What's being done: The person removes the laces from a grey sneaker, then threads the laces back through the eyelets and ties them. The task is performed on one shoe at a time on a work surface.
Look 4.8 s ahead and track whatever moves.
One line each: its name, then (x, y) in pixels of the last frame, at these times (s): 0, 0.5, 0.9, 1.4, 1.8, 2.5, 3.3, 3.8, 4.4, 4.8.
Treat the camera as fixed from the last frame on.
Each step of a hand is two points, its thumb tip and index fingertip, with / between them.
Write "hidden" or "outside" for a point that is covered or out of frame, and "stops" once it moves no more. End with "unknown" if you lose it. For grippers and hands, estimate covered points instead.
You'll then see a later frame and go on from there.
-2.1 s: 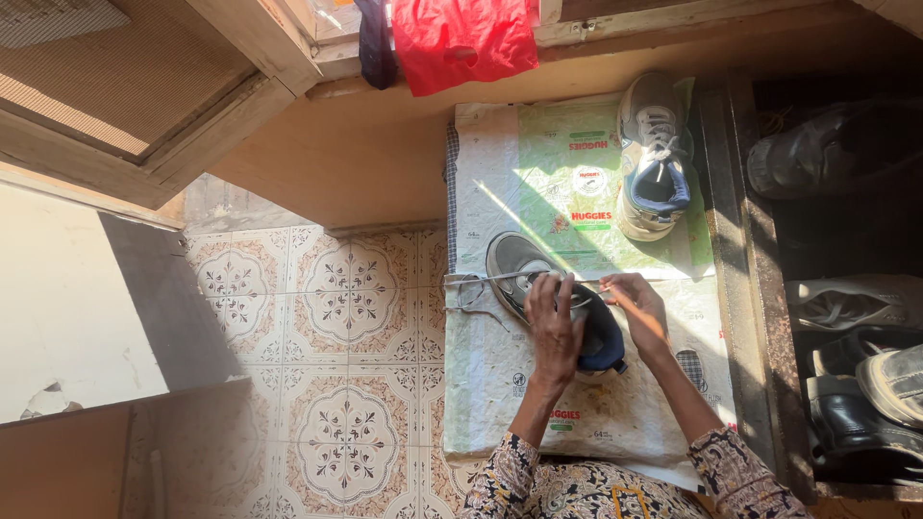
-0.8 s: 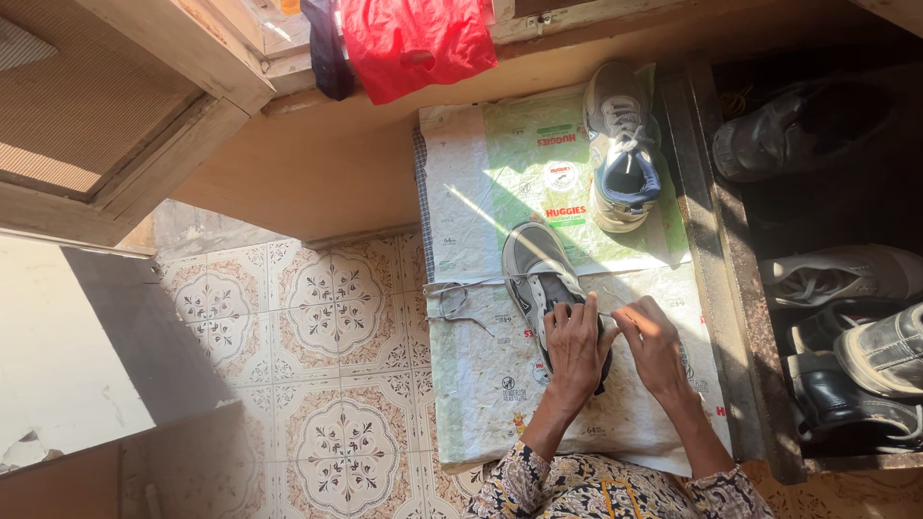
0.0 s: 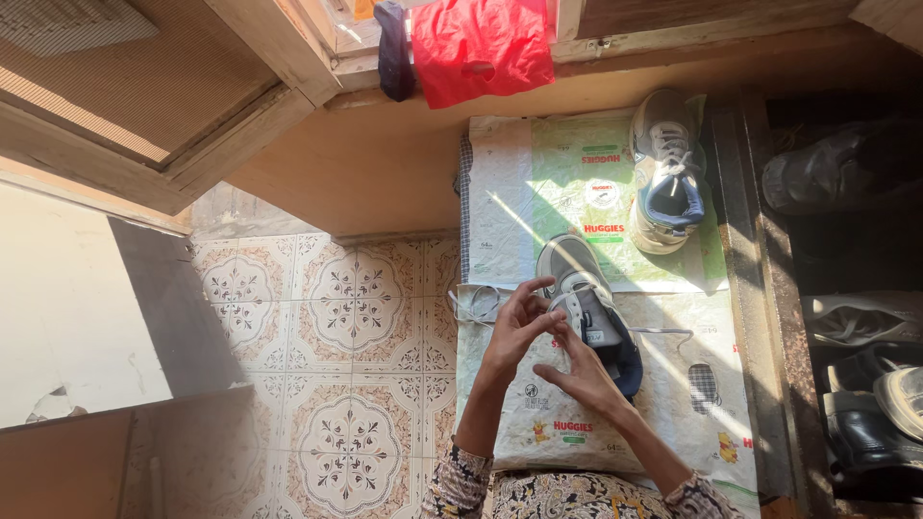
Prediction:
grey sneaker with blue lining: (588, 314) (588, 314) (588, 314) (588, 314) (588, 314) (593, 310) (596, 308) (575, 300) (558, 291) (562, 290)
white shoelace: (555, 293) (548, 285) (572, 290) (552, 286) (551, 281) (559, 266) (561, 285) (544, 276) (566, 280) (549, 271)
left hand: (555, 319)/(553, 290) (485, 256)/(487, 241) (616, 361)/(625, 335) (551, 315)/(557, 282) (562, 321)/(565, 303) (559, 288)/(568, 279) (580, 332)/(564, 299) (558, 322)/(555, 301) (534, 306)/(530, 283) (547, 308)/(541, 286)
right hand: (541, 362)/(550, 317) (750, 374)/(739, 369) (643, 355)/(636, 345) (617, 321)/(588, 315) (608, 310)/(559, 313) (584, 313)/(577, 297) (593, 295)/(594, 295) (569, 290)/(575, 286) (767, 367)/(749, 375) (562, 283)/(568, 277)

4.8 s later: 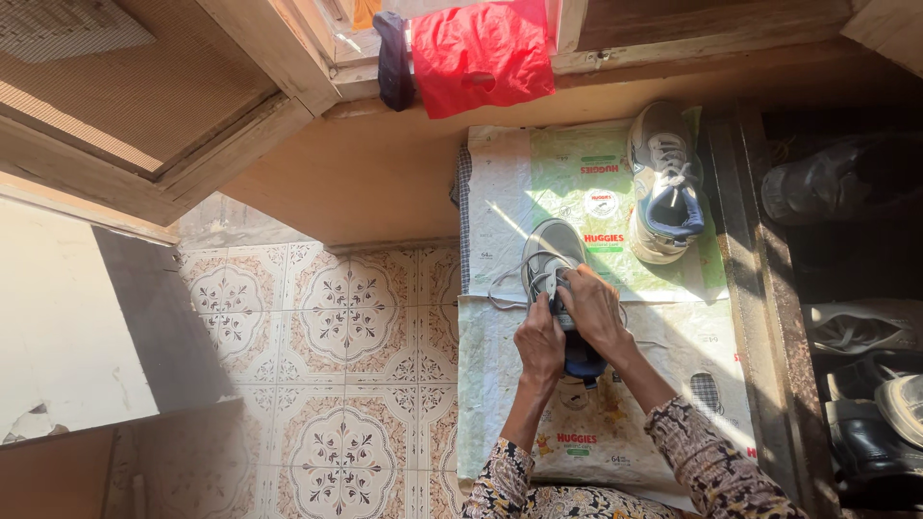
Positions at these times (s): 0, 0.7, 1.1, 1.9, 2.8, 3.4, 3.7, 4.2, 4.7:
grey sneaker with blue lining: (564, 296) (577, 305) (569, 305) (569, 306) (567, 306) (574, 315) (575, 316) (578, 316) (570, 307)
white shoelace: (551, 277) (572, 287) (572, 279) (571, 315) (568, 303) (578, 289) (579, 288) (587, 292) (588, 279)
left hand: (549, 314)/(543, 292) (555, 320)/(551, 303) (549, 321)/(545, 303) (545, 316)/(538, 302) (554, 331)/(569, 288) (565, 281)/(570, 274) (565, 284)/(569, 277) (574, 284)/(579, 276) (580, 264)/(582, 249)
right hand: (564, 288)/(569, 283) (635, 342)/(630, 350) (599, 305)/(606, 306) (590, 378)/(601, 377) (574, 279)/(580, 272) (581, 283)/(583, 275) (579, 282)/(584, 277) (587, 278)/(587, 271) (616, 252)/(600, 265)

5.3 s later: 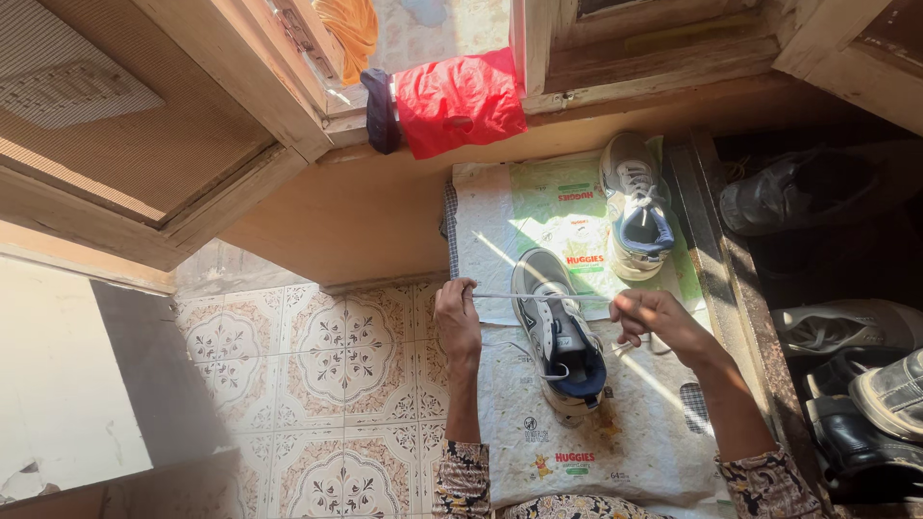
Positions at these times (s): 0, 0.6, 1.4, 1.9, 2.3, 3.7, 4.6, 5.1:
grey sneaker with blue lining: (558, 326) (558, 326) (558, 326) (565, 323) (563, 321) (532, 322) (549, 337) (544, 330)
white shoelace: (548, 297) (542, 308) (547, 301) (558, 302) (558, 301) (547, 311) (569, 326) (588, 330)
left hand: (471, 289)/(476, 286) (520, 308)/(518, 296) (506, 300)/(508, 295) (569, 310)/(566, 307) (573, 306)/(569, 307) (500, 325)/(497, 299) (516, 357)/(519, 331) (484, 333)/(487, 326)
right hand: (615, 301)/(610, 324) (586, 318)/(569, 312) (576, 325)/(595, 297) (588, 320)/(584, 304) (585, 320)/(579, 305) (619, 303)/(613, 299) (581, 363)/(576, 342) (699, 352)/(689, 359)

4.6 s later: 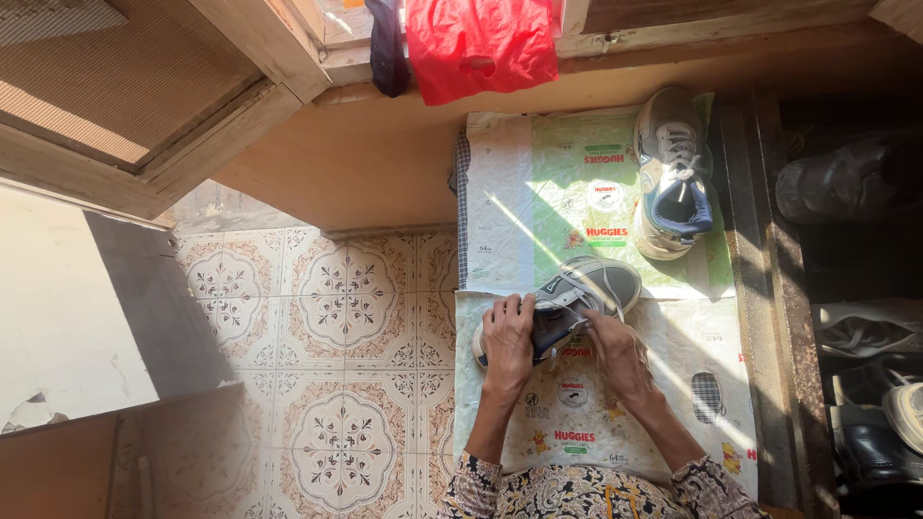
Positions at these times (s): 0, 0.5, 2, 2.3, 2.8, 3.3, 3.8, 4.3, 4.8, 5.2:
grey sneaker with blue lining: (560, 304) (554, 294) (537, 303) (537, 301) (536, 296) (546, 295) stops
white shoelace: (580, 291) (600, 298) (562, 294) (555, 292) (530, 300) (562, 291) (523, 299) (547, 294) stops
left hand: (521, 321)/(527, 295) (489, 293)/(492, 286) (546, 293)/(552, 295) (530, 306)/(526, 313) (384, 321)/(390, 323) (552, 287)/(547, 288) (376, 392)/(403, 387) (528, 291)/(506, 272) (421, 293)/(415, 246) (444, 275)/(431, 258)
right hand: (589, 331)/(586, 309) (719, 329)/(706, 336) (552, 286)/(554, 277) (577, 262)/(567, 263) (585, 267)/(572, 262) (585, 267)/(575, 257) (588, 266)/(573, 257) (559, 316)/(559, 308) (554, 305)/(567, 293) (487, 324)/(484, 306)

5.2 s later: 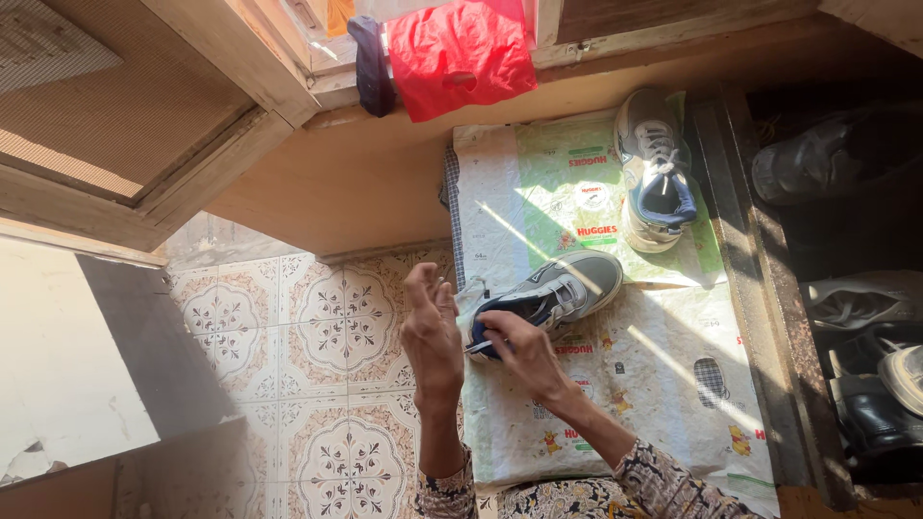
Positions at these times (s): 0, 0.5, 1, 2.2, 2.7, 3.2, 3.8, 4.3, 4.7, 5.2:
grey sneaker with blue lining: (547, 300) (549, 297) (552, 297) (578, 302) (582, 298) (580, 303) (591, 299) (578, 304) (575, 305) (564, 291)
white shoelace: (554, 294) (560, 295) (564, 297) (590, 300) (595, 295) (597, 295) (591, 293) (581, 297) (582, 299) (578, 290)
left hand: (447, 285)/(432, 269) (551, 313)/(554, 307) (553, 325)/(557, 318) (568, 296)/(570, 285) (572, 286)/(576, 280) (582, 295)/(573, 282) (566, 315)/(563, 291) (545, 317)/(546, 299) (533, 316)/(541, 299) (526, 301)/(531, 279)
right hand: (492, 331)/(488, 313) (556, 326)/(570, 307) (567, 334)/(573, 312) (630, 302)/(617, 308) (629, 300)/(617, 300) (632, 281)/(623, 272) (659, 287)/(656, 281) (600, 325)/(598, 302) (612, 315)/(611, 316) (634, 301)/(630, 282)

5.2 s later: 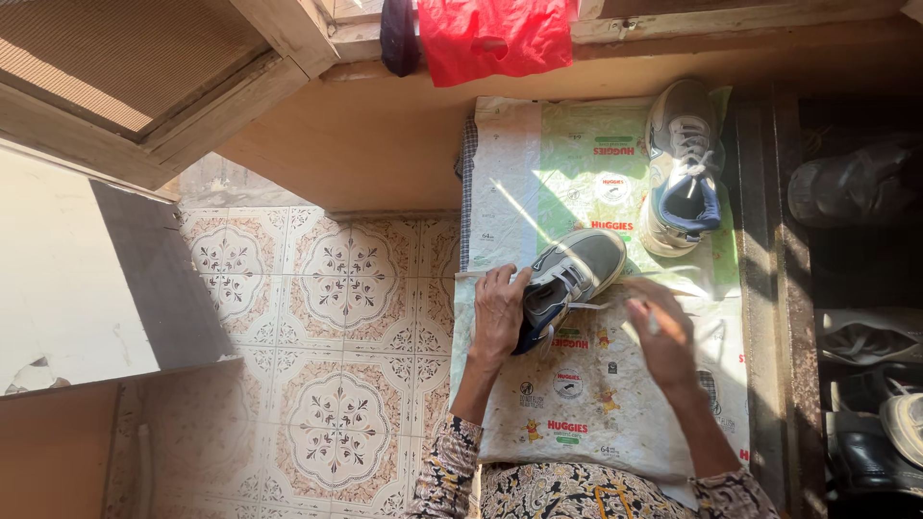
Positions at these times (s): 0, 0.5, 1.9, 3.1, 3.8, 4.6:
grey sneaker with blue lining: (560, 285) (547, 286) (540, 292) stops
white shoelace: (574, 285) (563, 290) (555, 295) (555, 295) (542, 299) (544, 298)
left hand: (520, 290)/(528, 269) (509, 288)/(513, 269) (530, 286)/(531, 287) (529, 293)/(526, 289) (522, 311)/(512, 317) (501, 300)/(496, 311)
right hand: (628, 305)/(628, 284) (627, 309)/(624, 307) (536, 279)/(539, 277) (570, 272)/(557, 258) (573, 267)/(558, 255) (560, 287)/(548, 269)

